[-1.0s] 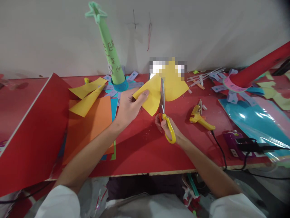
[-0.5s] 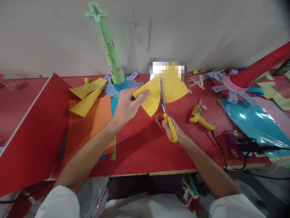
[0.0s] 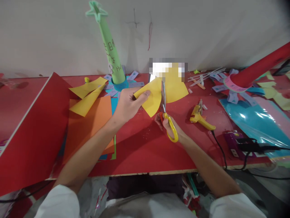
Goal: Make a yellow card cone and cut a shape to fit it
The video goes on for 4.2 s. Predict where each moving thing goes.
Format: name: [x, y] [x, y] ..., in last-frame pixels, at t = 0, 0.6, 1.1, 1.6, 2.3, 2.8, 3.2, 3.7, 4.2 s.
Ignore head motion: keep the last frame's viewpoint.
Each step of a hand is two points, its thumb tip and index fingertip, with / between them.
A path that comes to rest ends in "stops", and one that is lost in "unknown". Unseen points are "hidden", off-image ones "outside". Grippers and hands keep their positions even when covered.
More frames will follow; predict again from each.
folded yellow card with curved edge: [152, 96] [151, 98] [150, 98] [148, 100] [147, 101] [147, 102] [147, 103] [146, 104] [144, 106]
yellow card offcut: [174, 85] [173, 89] [173, 90] [171, 92] [169, 94] [169, 94] [169, 94] [169, 96] [168, 98]
left hand: [149, 92]/[136, 102] [148, 93]/[134, 102] [149, 94]/[133, 103] [148, 94]/[132, 102] [152, 96]/[130, 102] [149, 97]/[129, 102] [152, 99]/[131, 103] [147, 99]/[129, 103] [146, 101]/[131, 106]

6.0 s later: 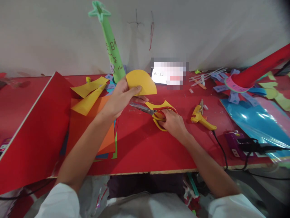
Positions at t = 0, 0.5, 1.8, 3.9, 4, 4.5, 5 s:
yellow and red handled scissors: [155, 113] [155, 113] [166, 111] [163, 116] stops
folded yellow card with curved edge: [141, 82] [141, 81] [140, 80] [145, 87] [145, 87] [146, 87] [147, 93]
left hand: [148, 87]/[145, 85] [146, 88]/[143, 82] [143, 82]/[142, 80] [144, 81]/[137, 83] [145, 81]/[136, 82] [150, 89]/[143, 81] [147, 86]/[141, 90]
right hand: [160, 119]/[160, 114] [159, 119]/[161, 114] [163, 115]/[163, 118] [161, 121]/[157, 122] [161, 121]/[157, 123] [160, 120]/[158, 123] [159, 121]/[159, 124]

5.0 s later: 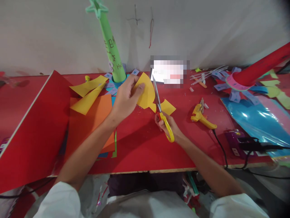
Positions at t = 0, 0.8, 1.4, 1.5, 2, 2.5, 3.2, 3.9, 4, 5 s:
yellow and red handled scissors: [162, 114] [161, 115] [160, 115] [160, 115] [160, 114] [161, 115] [161, 116] [165, 109] [165, 110] [164, 112]
folded yellow card with curved edge: [146, 91] [144, 92] [144, 94] [144, 96] [144, 98] [141, 100] [138, 102] [139, 83] [139, 80] [143, 80]
left hand: [147, 85]/[141, 88] [142, 81]/[134, 91] [143, 83]/[135, 92] [145, 85]/[136, 94] [147, 87]/[137, 95] [147, 89]/[134, 97] [146, 92]/[132, 99] [143, 80]/[137, 81] [144, 82]/[140, 78] [146, 88]/[141, 79]
right hand: [158, 120]/[158, 123] [158, 122]/[159, 124] [159, 122]/[157, 124] [159, 122]/[157, 124] [158, 122]/[157, 123] [158, 121]/[159, 122] [154, 121]/[161, 125] [163, 114]/[163, 119] [163, 114]/[163, 119] [163, 118]/[157, 120]

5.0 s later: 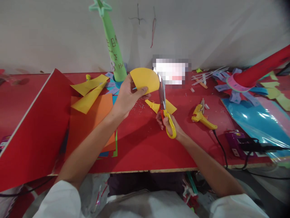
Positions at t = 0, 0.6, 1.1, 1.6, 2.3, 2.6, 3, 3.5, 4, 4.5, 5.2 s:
folded yellow card with curved edge: [145, 80] [144, 78] [151, 92] [149, 95] [149, 91] [148, 91] [147, 91] [146, 91] [146, 95] [143, 89] [148, 89]
left hand: [149, 88]/[143, 78] [149, 86]/[143, 79] [149, 85]/[150, 88] [149, 90]/[146, 85] [148, 87]/[142, 86] [148, 87]/[142, 86] [149, 87]/[142, 86] [145, 87]/[140, 86] [145, 90]/[143, 86] [145, 79]/[136, 83] [148, 82]/[139, 86]

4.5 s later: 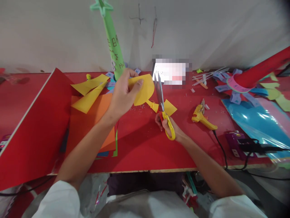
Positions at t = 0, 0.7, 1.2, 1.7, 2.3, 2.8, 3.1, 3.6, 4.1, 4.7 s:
yellow and red handled scissors: [164, 113] [165, 114] [165, 113] [165, 113] [165, 113] [169, 110] [169, 110] [167, 111] [166, 112] [165, 113]
folded yellow card with curved edge: [144, 88] [149, 89] [150, 89] [148, 89] [147, 88] [152, 89] [157, 86] [152, 90] [152, 92] [151, 93]
left hand: [146, 79]/[137, 83] [149, 82]/[140, 86] [151, 84]/[143, 84] [149, 83]/[141, 84] [147, 81]/[140, 83] [150, 85]/[142, 87] [145, 81]/[148, 86] [150, 86]/[144, 88] [149, 87]/[145, 90] [150, 87]/[142, 93]
right hand: [163, 120]/[159, 123] [163, 120]/[160, 123] [163, 118]/[161, 122] [162, 118]/[165, 122] [164, 119]/[160, 121] [170, 112]/[162, 117] [170, 112]/[161, 116] [166, 116]/[158, 116] [166, 118]/[159, 119] [164, 118]/[159, 119]

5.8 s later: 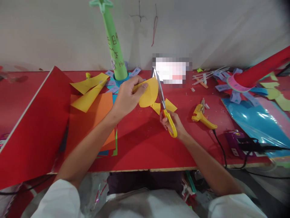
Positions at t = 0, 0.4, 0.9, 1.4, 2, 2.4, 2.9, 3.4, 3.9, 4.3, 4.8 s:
yellow and red handled scissors: [165, 111] [164, 112] [164, 112] [165, 110] [155, 110] [155, 116] stops
folded yellow card with curved edge: [149, 93] [147, 94] [146, 94] [145, 90] [148, 79] [152, 104] [146, 104] [151, 106] [147, 106] [150, 107] [148, 105]
left hand: [147, 85]/[140, 92] [146, 86]/[140, 93] [148, 85]/[139, 92] [146, 83]/[140, 88] [152, 83]/[142, 72] [151, 105]/[144, 105] [147, 110]/[144, 105] [149, 113]/[149, 112] [144, 107]/[140, 111] [147, 110]/[139, 112] [143, 109]/[142, 107]
right hand: [161, 116]/[163, 120] [163, 118]/[161, 120] [161, 117]/[162, 120] [158, 114]/[165, 119] [158, 115]/[159, 110] [161, 112]/[159, 107] [157, 105]/[154, 99] [157, 105]/[158, 109] [150, 110]/[154, 113] [150, 109]/[160, 115] [150, 109]/[153, 113]

